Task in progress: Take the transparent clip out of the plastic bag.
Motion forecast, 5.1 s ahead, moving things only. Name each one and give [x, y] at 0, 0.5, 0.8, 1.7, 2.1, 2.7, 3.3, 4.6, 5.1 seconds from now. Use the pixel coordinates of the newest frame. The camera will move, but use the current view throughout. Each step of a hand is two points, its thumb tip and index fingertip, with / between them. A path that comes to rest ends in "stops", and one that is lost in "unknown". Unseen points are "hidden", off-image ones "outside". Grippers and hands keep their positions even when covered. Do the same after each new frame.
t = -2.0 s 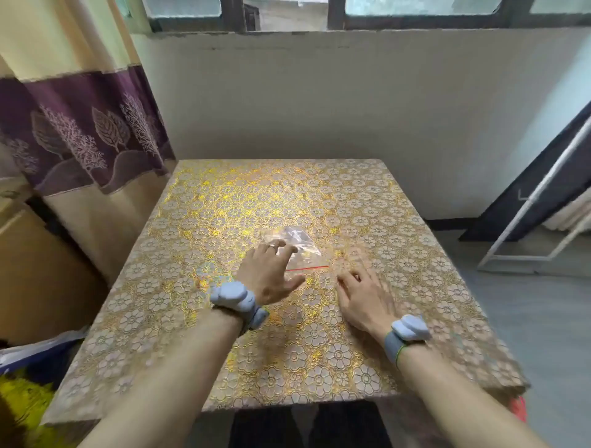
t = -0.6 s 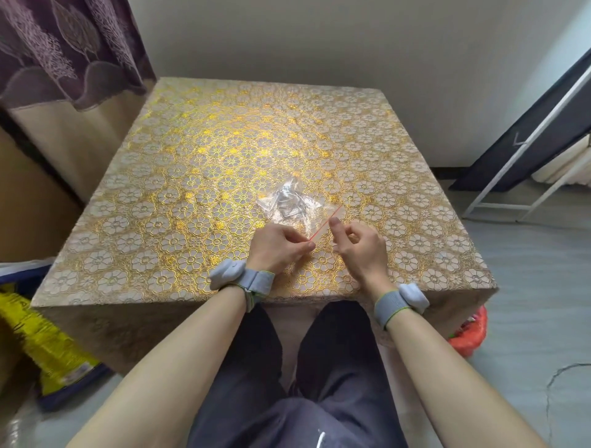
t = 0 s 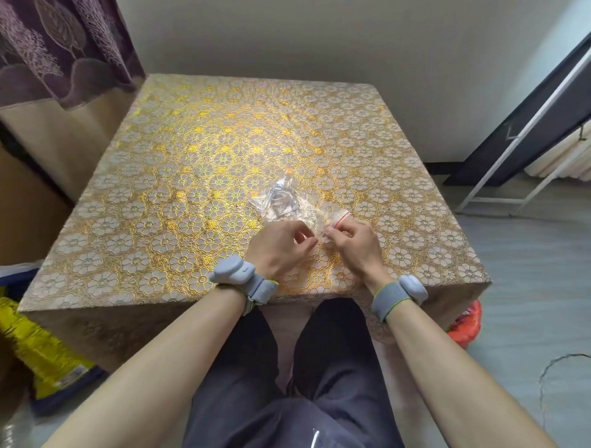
clear zip bag with red seal: [294, 209] [298, 209] [299, 207] [297, 209] [297, 209] [302, 211] [266, 167] [281, 212] [267, 223]
left hand: [319, 234]/[313, 234] [329, 229]/[323, 235] [318, 227]/[318, 233] [327, 233]/[323, 235] [325, 232]/[324, 233] [311, 224]/[306, 225] [235, 106]/[227, 100] [249, 183]/[250, 191] [227, 190]/[222, 196]
right hand: [327, 225]/[327, 241] [325, 218]/[327, 235] [324, 221]/[328, 237] [325, 233]/[326, 243] [329, 233]/[328, 238] [319, 224]/[321, 239] [300, 133]/[315, 141] [298, 235]/[299, 223] [276, 237]/[288, 213]

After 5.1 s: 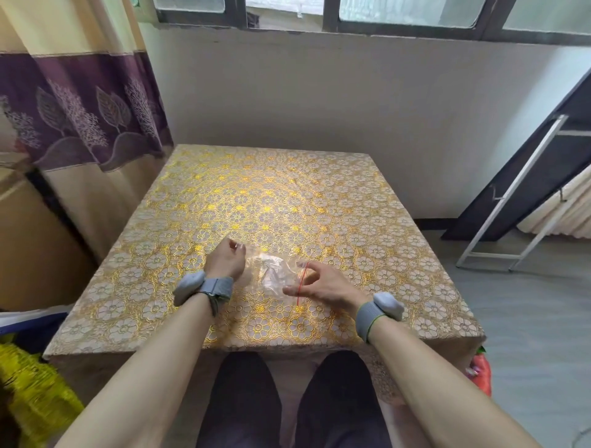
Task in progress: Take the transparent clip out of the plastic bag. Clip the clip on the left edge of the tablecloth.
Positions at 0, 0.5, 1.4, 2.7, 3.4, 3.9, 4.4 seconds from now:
clear zip bag with red seal: [275, 275] [283, 280] [298, 261] [277, 262] stops
transparent plastic tablecloth clip: hidden hidden [320, 265] [150, 363] [98, 374] [98, 359] [87, 367]
left hand: [241, 245]/[236, 250] [282, 286]/[280, 257] [299, 260]/[301, 250] [151, 338]/[164, 344] [101, 360]/[115, 370] [98, 361]/[105, 375] [59, 323]/[98, 335]
right hand: [284, 289]/[295, 266] [295, 271]/[300, 276] [321, 262]/[318, 267] [161, 340]/[149, 362] [91, 370]/[86, 384] [84, 366]/[86, 374] [86, 384]/[104, 316]

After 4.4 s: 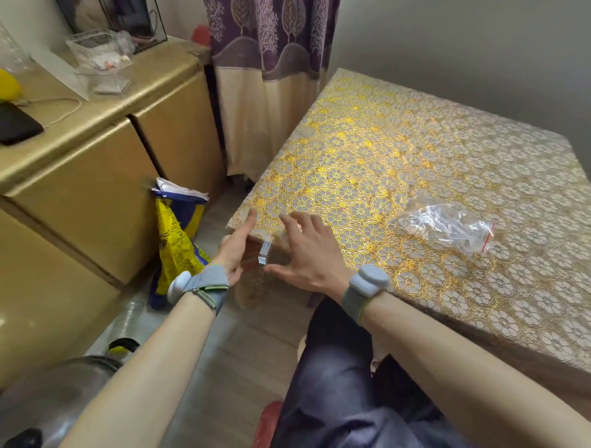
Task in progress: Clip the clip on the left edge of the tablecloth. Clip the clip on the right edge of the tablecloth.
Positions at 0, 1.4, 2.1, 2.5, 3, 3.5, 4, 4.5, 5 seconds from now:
clear zip bag with red seal: [445, 226] [445, 226] [445, 226] [445, 226] [448, 224] [435, 225] [429, 223] [442, 222] [436, 222]
transparent plastic tablecloth clip: hidden hidden hidden hidden hidden hidden [519, 248] [556, 303] [542, 363]
left hand: [253, 207]/[259, 228] [266, 225]/[263, 228] [305, 215]/[307, 202] [422, 233]/[424, 218] [465, 238]/[467, 218] [461, 247]/[457, 218] [453, 246]/[443, 216] [483, 260]/[482, 240] [543, 355]/[542, 358]
right hand: [263, 266]/[280, 215] [264, 246]/[283, 206] [327, 249]/[327, 250] [481, 240]/[477, 242] [491, 233]/[487, 225] [471, 244]/[476, 237] [521, 243]/[513, 248] [543, 303]/[542, 318] [542, 357]/[528, 368]

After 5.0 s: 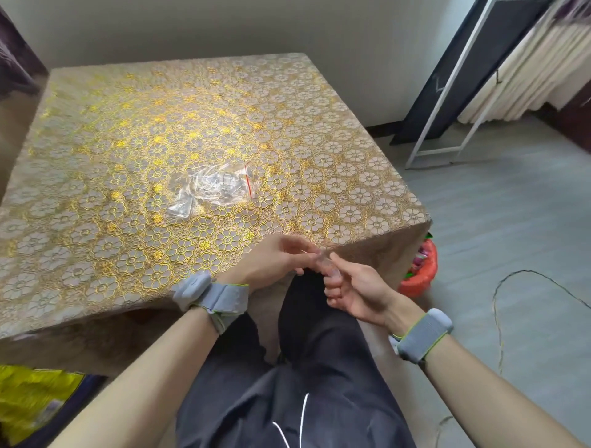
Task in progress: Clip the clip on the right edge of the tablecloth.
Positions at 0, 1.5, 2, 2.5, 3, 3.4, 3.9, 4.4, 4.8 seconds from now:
transparent plastic tablecloth clip: [324, 260] [387, 248] [367, 261] [367, 253] [368, 250] [362, 251] stops
left hand: [316, 256]/[318, 258] [359, 228]/[359, 232] [364, 249]/[368, 257] [362, 246]/[368, 261] [360, 243]/[369, 250] [354, 247]/[362, 262] [351, 246]/[357, 249] [347, 229]/[341, 239] [347, 228]/[340, 237]
right hand: [327, 253]/[321, 269] [394, 247]/[392, 256] [373, 257]/[374, 263] [369, 252]/[366, 258] [362, 238]/[364, 252] [358, 246]/[363, 262] [362, 251]/[366, 248] [353, 269]/[349, 198] [350, 264]/[350, 199]

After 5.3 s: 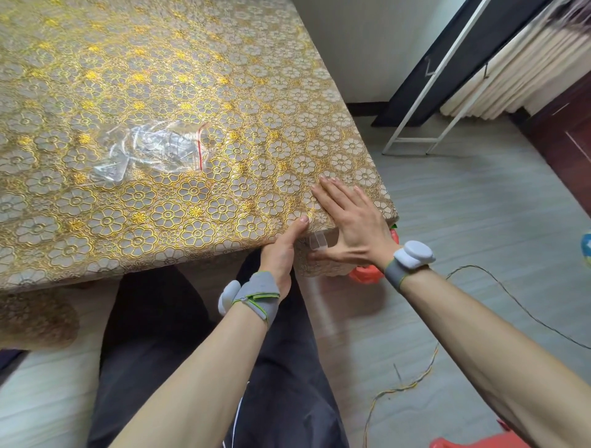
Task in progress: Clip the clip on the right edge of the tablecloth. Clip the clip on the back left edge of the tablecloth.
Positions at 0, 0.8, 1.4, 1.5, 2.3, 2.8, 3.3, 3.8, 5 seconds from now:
left hand: [309, 219]/[303, 228] [310, 218]/[300, 220] [309, 218]/[299, 224] [309, 219]/[297, 226] [278, 261]/[272, 272] [133, 147]/[140, 140] [146, 179]/[132, 153] [145, 179]/[132, 156] [142, 178]/[129, 156]
right hand: [306, 247]/[315, 182] [310, 235]/[314, 186] [314, 241]/[314, 177] [314, 238]/[313, 178] [322, 234]/[311, 182] [218, 163]/[208, 157] [177, 163]/[183, 156] [164, 153]/[189, 161] [185, 129]/[186, 139]

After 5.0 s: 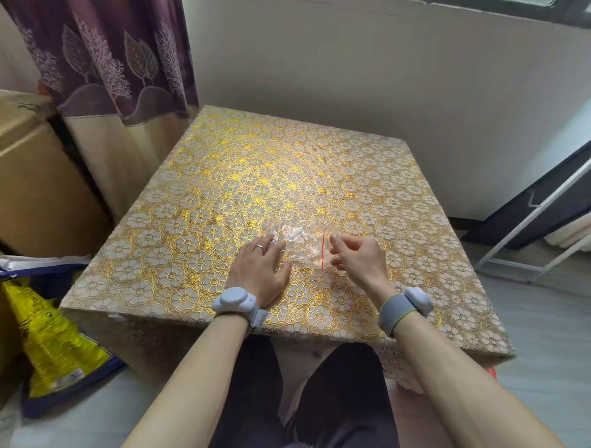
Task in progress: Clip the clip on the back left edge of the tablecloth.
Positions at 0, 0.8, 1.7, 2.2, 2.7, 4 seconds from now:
clear zip bag with red seal: [297, 243] [300, 241] [299, 255] [299, 254] [282, 246] [262, 244]
transparent plastic tablecloth clip: hidden hidden [347, 248] [359, 237] [356, 235] [235, 184]
left hand: [289, 261]/[281, 242] [303, 271]/[292, 232] [312, 263]/[312, 256] [301, 261]/[313, 252] [299, 259]/[295, 232] [231, 186]/[230, 189]
right hand: [333, 234]/[330, 240] [334, 243]/[327, 255] [351, 242]/[344, 259] [363, 234]/[353, 248] [357, 230]/[347, 244] [238, 173]/[236, 189]

